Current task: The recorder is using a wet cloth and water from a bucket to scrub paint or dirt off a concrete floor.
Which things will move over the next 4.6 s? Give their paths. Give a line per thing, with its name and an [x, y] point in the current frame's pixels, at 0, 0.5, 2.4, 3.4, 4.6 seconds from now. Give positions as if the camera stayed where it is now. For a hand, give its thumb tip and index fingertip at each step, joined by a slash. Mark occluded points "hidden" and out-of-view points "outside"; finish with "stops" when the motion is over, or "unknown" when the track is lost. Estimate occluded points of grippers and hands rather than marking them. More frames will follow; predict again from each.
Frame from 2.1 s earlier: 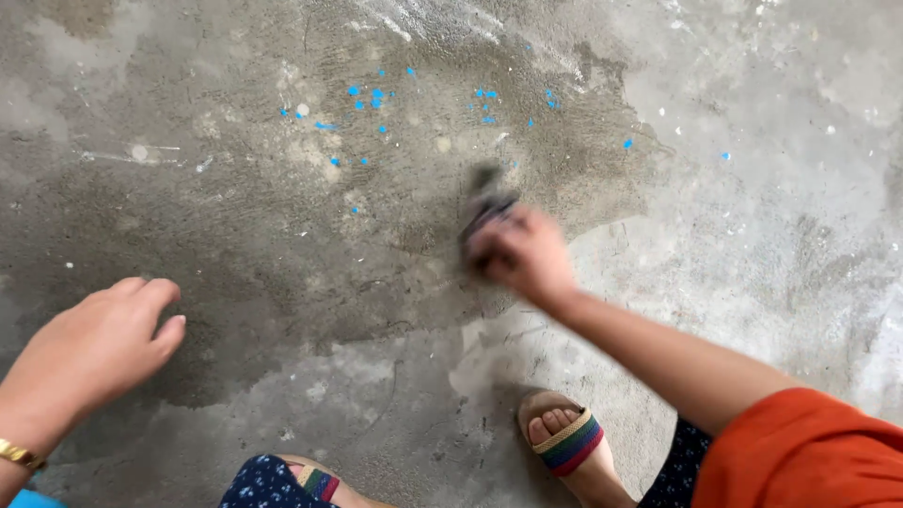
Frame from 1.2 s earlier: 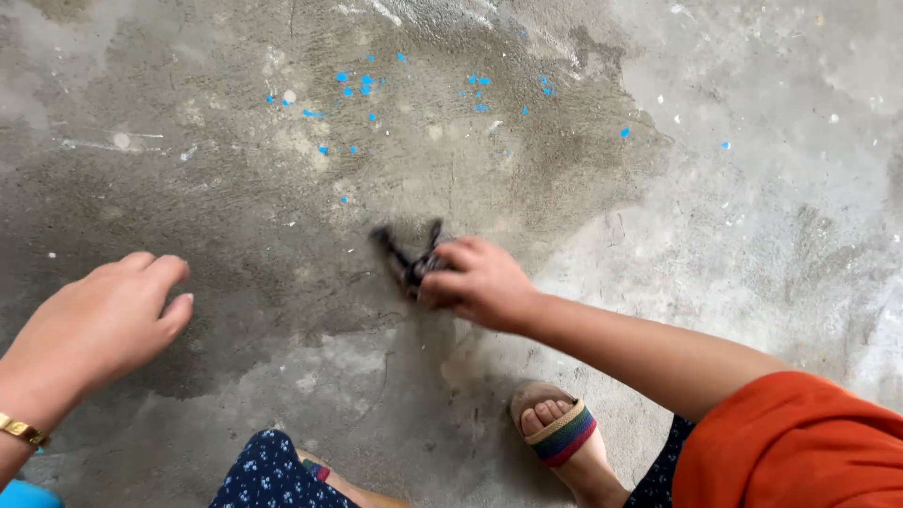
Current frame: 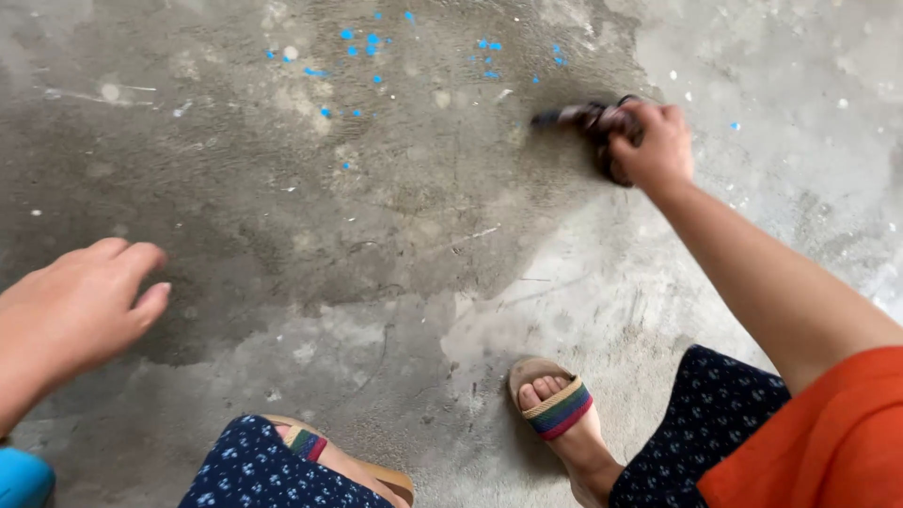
dark wet cleaning rag: [607, 131] [437, 235] [27, 326] [127, 217] outside
blue square plastic bucket: [21, 480] [21, 480] [21, 480] outside outside
left hand: [161, 286]/[150, 266] [175, 271]/[166, 250] unknown
right hand: [612, 141]/[619, 110] [472, 259]/[452, 243] [106, 326]/[53, 336] [149, 220]/[115, 193] outside

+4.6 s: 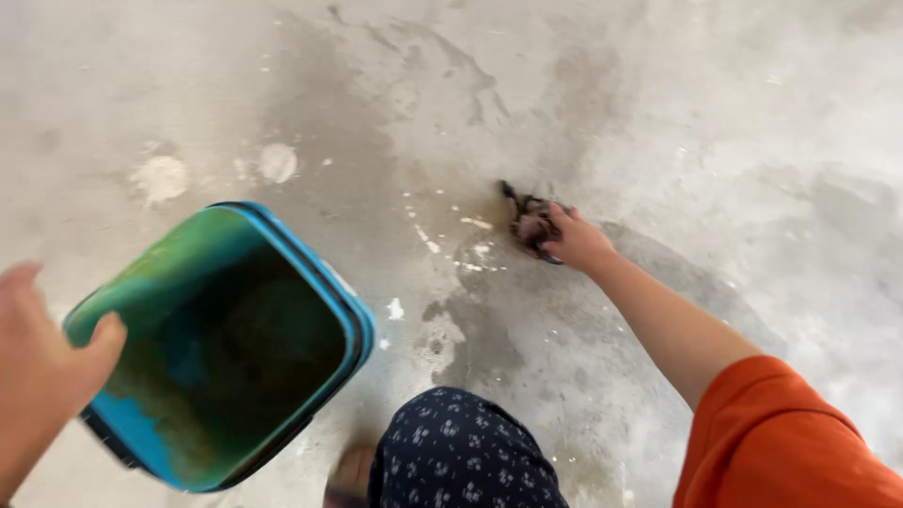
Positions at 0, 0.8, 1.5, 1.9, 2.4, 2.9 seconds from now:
dark wet cleaning rag: [533, 224] [537, 225] [526, 141] [486, 183] [473, 178] [582, 181]
blue square plastic bucket: [223, 346] [251, 329] [269, 170] [249, 176] [266, 179] [300, 172]
left hand: [107, 322]/[37, 297] [143, 383]/[146, 363] [173, 204]/[164, 208] [157, 194]/[167, 189] [316, 58]/[294, 23] [356, 74]/[320, 72]
right hand: [543, 249]/[549, 202] [547, 244]/[553, 202] [549, 138]/[562, 130] [491, 204]/[505, 159] [470, 205]/[480, 171] [580, 189]/[611, 183]

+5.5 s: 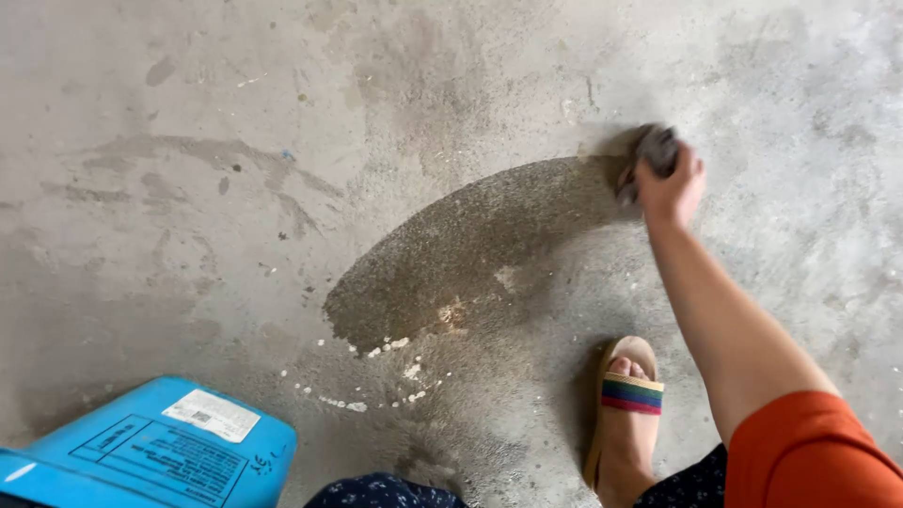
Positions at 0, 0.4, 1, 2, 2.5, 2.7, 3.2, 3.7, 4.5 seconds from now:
dark wet cleaning rag: [649, 158] [312, 218] [451, 120] [306, 116] [476, 65] [649, 115] [302, 108] [525, 55] [306, 42]
blue square plastic bucket: hidden [136, 483] outside outside outside [131, 476] [144, 471] [105, 483] outside
right hand: [642, 164]/[673, 144] [332, 249]/[316, 212] [445, 136]/[458, 111] [309, 145]/[313, 124] [481, 92]/[490, 57] [636, 121]/[663, 102] [314, 137]/[312, 119] [515, 70]/[529, 46] [326, 79]/[326, 40]

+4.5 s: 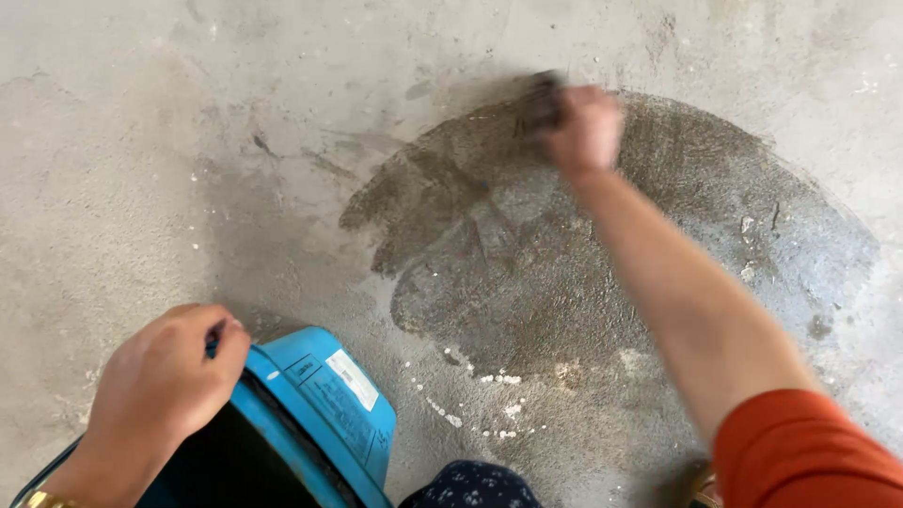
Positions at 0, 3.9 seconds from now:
dark wet cleaning rag: [543, 106] [719, 298]
right hand: [545, 139]/[561, 109] [706, 324]/[734, 304]

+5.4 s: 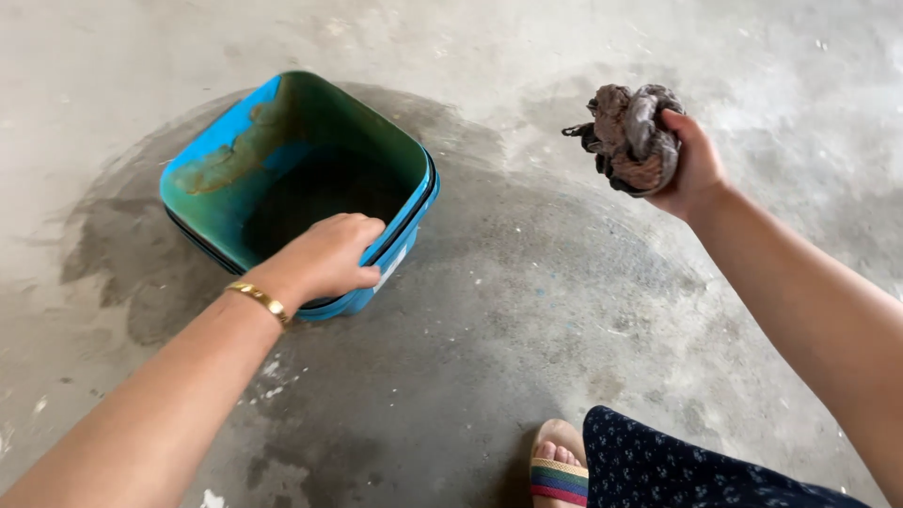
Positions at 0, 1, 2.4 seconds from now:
dark wet cleaning rag: [632, 138] [439, 166] [700, 193]
blue square plastic bucket: [299, 195] [323, 216] [344, 173]
left hand: [374, 275]/[363, 251] [342, 60]/[311, 100] [367, 53]/[343, 87]
right hand: [662, 115]/[621, 118] [460, 182]/[451, 164] [681, 191]/[703, 185]

